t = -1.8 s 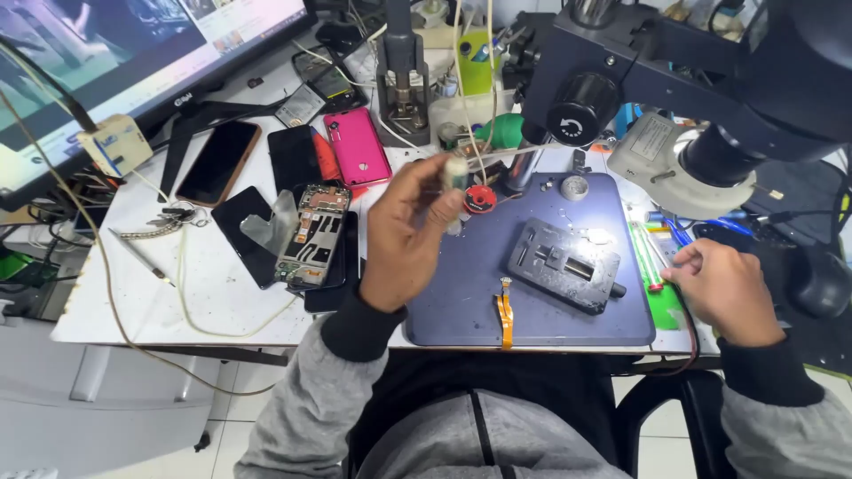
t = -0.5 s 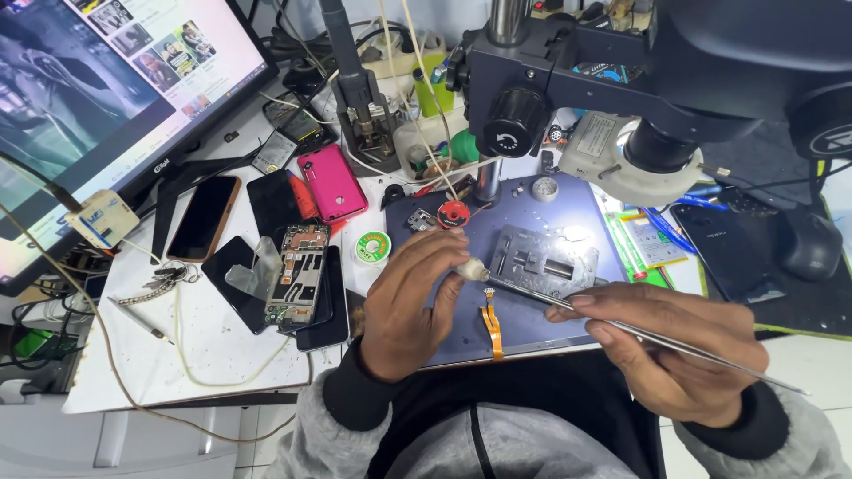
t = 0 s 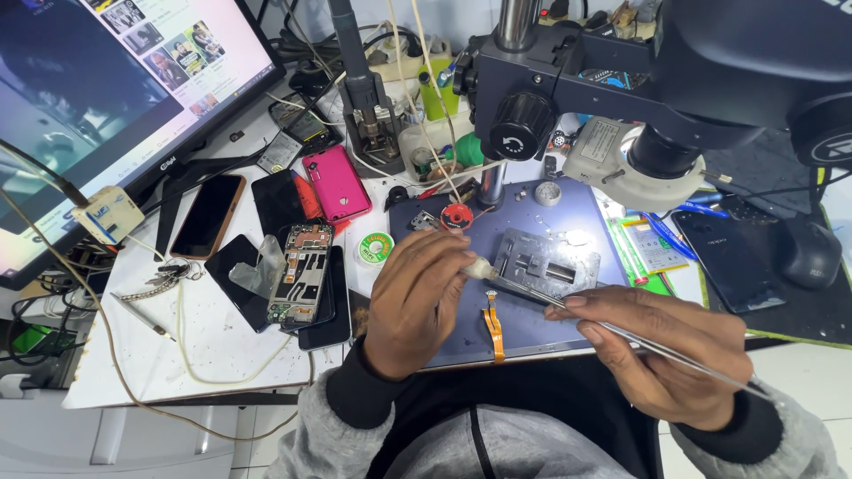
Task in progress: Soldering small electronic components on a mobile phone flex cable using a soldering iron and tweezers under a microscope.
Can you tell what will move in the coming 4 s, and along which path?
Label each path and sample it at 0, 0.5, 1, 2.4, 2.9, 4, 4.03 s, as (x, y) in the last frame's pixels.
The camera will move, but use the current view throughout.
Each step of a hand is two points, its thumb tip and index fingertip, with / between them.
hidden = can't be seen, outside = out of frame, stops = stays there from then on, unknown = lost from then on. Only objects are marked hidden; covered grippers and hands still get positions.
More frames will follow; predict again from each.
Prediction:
small translucent flux tube: (475, 267) (473, 265) (392, 210) (384, 223) stops
metal tweezers: (626, 334) (626, 342) (650, 325) (571, 321) (566, 317) (570, 310) (569, 310)
left hand: (468, 264)/(470, 256) (460, 262)/(465, 254) (393, 216)/(389, 202) (510, 358)/(491, 317) stops
right hand: (586, 321)/(577, 304) (578, 330)/(572, 306) (603, 311)/(598, 290) (541, 321)/(535, 314) (537, 315)/(531, 304) (537, 302)/(536, 307) (537, 302)/(535, 308)

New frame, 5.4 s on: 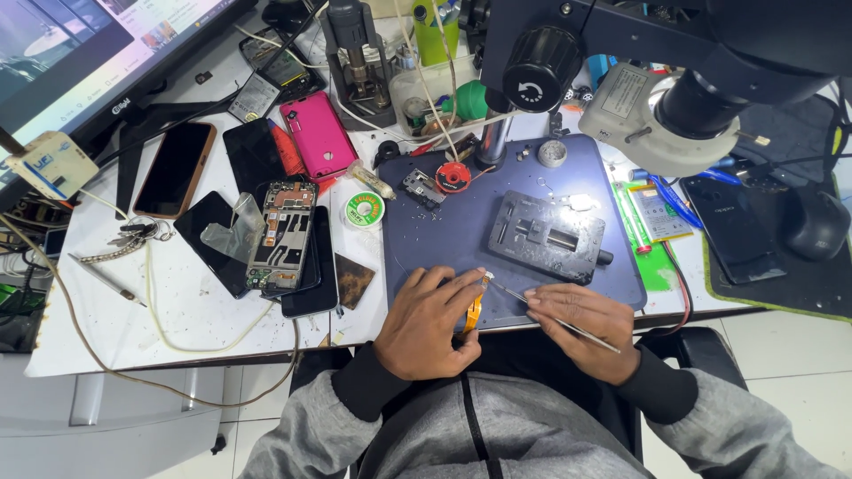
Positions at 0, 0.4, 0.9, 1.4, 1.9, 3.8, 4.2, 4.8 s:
metal tweezers: (555, 317) (548, 325) (554, 327) (555, 326) (571, 327) (418, 287) (417, 282) (422, 271)
green and black soldering iron: hidden hidden hidden hidden hidden hidden (844, 348) (562, 287)
left hand: (473, 336)/(487, 290) (488, 318)/(485, 289) (492, 319)/(486, 290) (492, 317)/(485, 289) (529, 324)/(519, 293) (447, 272)/(461, 252) (442, 271)/(460, 261) (450, 272)/(458, 267)
right hand: (528, 313)/(526, 307) (538, 324)/(526, 319) (543, 324)/(531, 321) (543, 321)/(532, 315) (555, 341)/(570, 328) unknown

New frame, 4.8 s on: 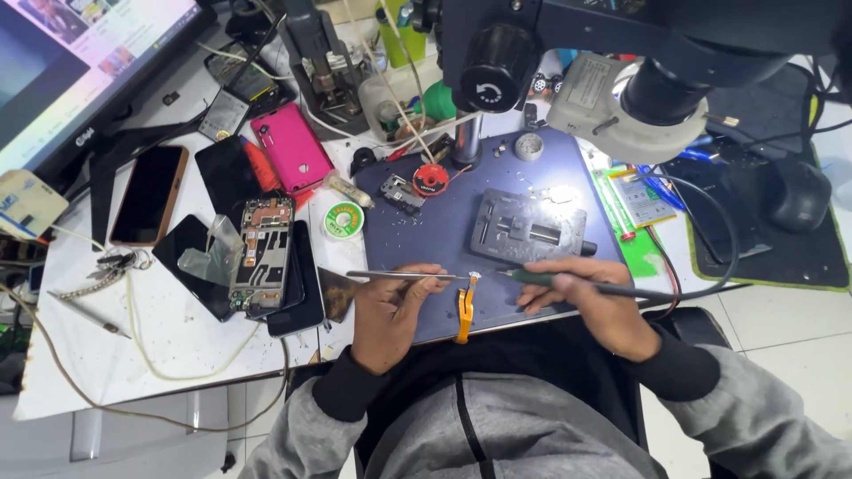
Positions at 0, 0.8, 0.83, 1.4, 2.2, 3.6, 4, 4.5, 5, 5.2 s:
metal tweezers: (403, 275) (408, 271) (409, 271) (403, 270) (371, 232) hidden (343, 265) stops
orange flex cable: (466, 309) (466, 309) (466, 309) (466, 309) (466, 309) (467, 231) (445, 244) (448, 243) (458, 240) (465, 239)
green and black soldering iron: (546, 279) (540, 288) (540, 288) (544, 287) (556, 283) (648, 216) outside outside (809, 219) outside
left hand: (432, 274)/(440, 268) (435, 270)/(441, 267) (434, 270)/(440, 267) (428, 266)/(433, 264) (377, 252)/(354, 244) (442, 220)/(442, 206) (430, 217)/(431, 211) (444, 219)/(443, 203) (444, 214)/(440, 201) (452, 216)/(448, 201)
right hand: (540, 283)/(526, 267) (518, 280)/(509, 274) (518, 281)/(509, 275) (523, 278)/(514, 272) (533, 275)/(523, 267) (652, 205)/(639, 201) outside outside/(830, 222) (803, 222)/(763, 208) (802, 138)/(804, 120)

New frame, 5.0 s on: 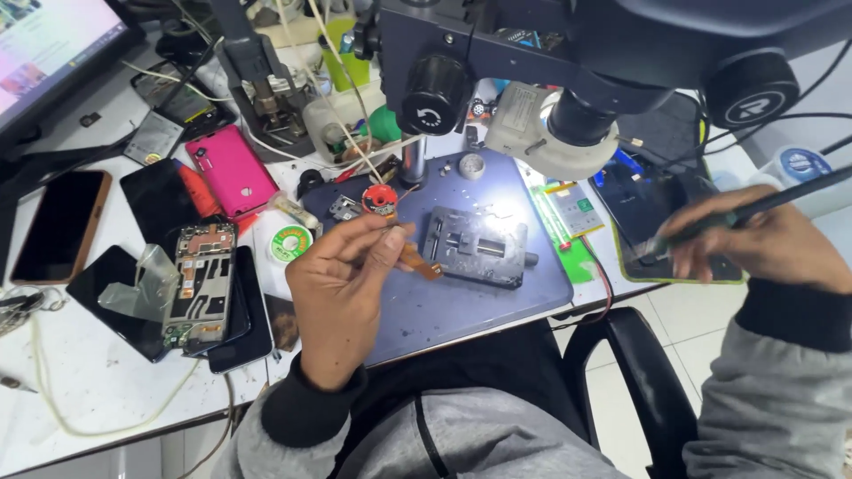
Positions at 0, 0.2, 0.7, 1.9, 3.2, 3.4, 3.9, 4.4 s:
orange flex cable: (414, 258) (422, 257) (412, 250) (433, 267) (402, 258) stops
green and black soldering iron: (712, 224) (756, 177) hidden (601, 299) (453, 284) stops
left hand: (399, 234)/(395, 221) (407, 235)/(402, 221) (400, 231)/(394, 220) (430, 249)/(422, 236) (392, 239)/(392, 230) stops
right hand: (708, 226)/(676, 216) (700, 155)/(700, 140) (620, 155)/(612, 129) (576, 295)/(564, 271) (424, 274)/(434, 258) (425, 271)/(435, 256) stops

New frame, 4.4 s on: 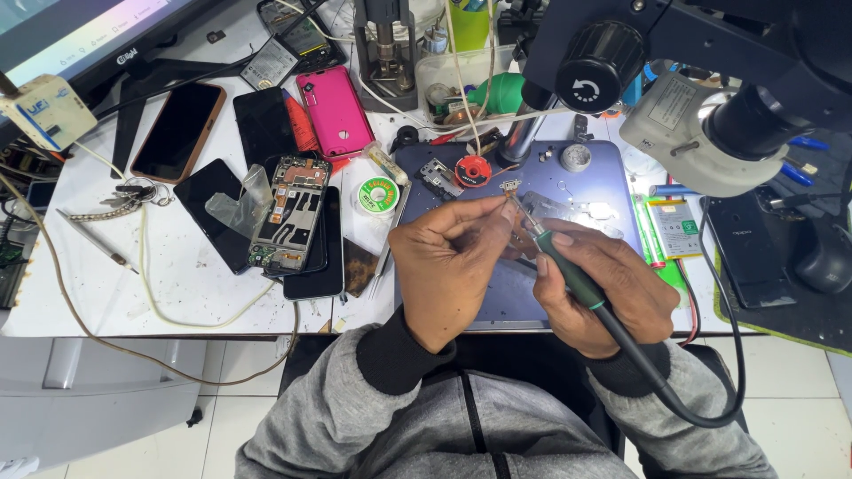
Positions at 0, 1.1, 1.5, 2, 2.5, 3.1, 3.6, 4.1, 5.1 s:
orange flex cable: (519, 236) (519, 233) (519, 226) (498, 305) stops
green and black soldering iron: (571, 271) (570, 271) (590, 278) (619, 275) (611, 284) (585, 294) (596, 285) (582, 297) (570, 290)
left hand: (513, 211)/(510, 202) (512, 210)/(511, 202) (510, 211)/(509, 206) (503, 283)/(499, 287) (503, 286)/(493, 281) (493, 275)/(479, 276) (380, 211)/(388, 174) (468, 280)/(480, 276) (483, 270)/(487, 270)
right hand: (546, 251)/(558, 240) (543, 251)/(557, 241) (580, 253)/(595, 236) (584, 270)/(571, 249) (571, 272)/(567, 262) (556, 282)/(549, 271) (565, 279)/(558, 263) (547, 287)/(543, 272) (541, 281)/(542, 271)

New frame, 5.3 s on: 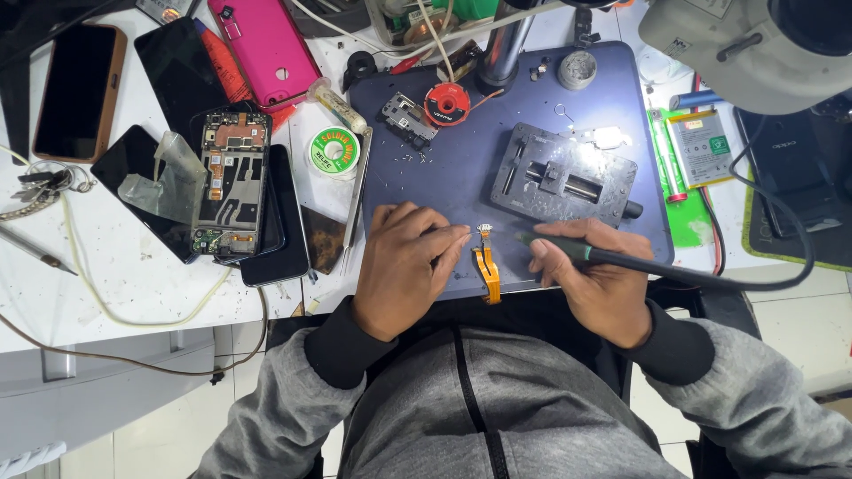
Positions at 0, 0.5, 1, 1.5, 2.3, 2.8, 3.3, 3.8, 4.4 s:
orange flex cable: (486, 266) (487, 269) (484, 269) (484, 269) (484, 269) (484, 269) (484, 269) (484, 270) (506, 265)
green and black soldering iron: (572, 249) (534, 257) (556, 241) (568, 252) (559, 252) (559, 253) (560, 252) (575, 250) (590, 260)
left hand: (467, 235)/(468, 233) (477, 244)/(474, 244) (468, 239)/(460, 238) (468, 237)/(464, 236) (471, 236)/(466, 233) (475, 238)/(468, 237) (461, 227)/(465, 235) (486, 259)/(479, 223) (486, 255)/(484, 224)
right hand: (540, 242)/(536, 223) (492, 252)/(494, 236) (541, 242)/(529, 220) (531, 245)/(534, 234) (526, 245)/(528, 236) (525, 244)/(527, 237) (527, 246)/(529, 237) (540, 243)/(536, 234) (550, 243)/(554, 239)

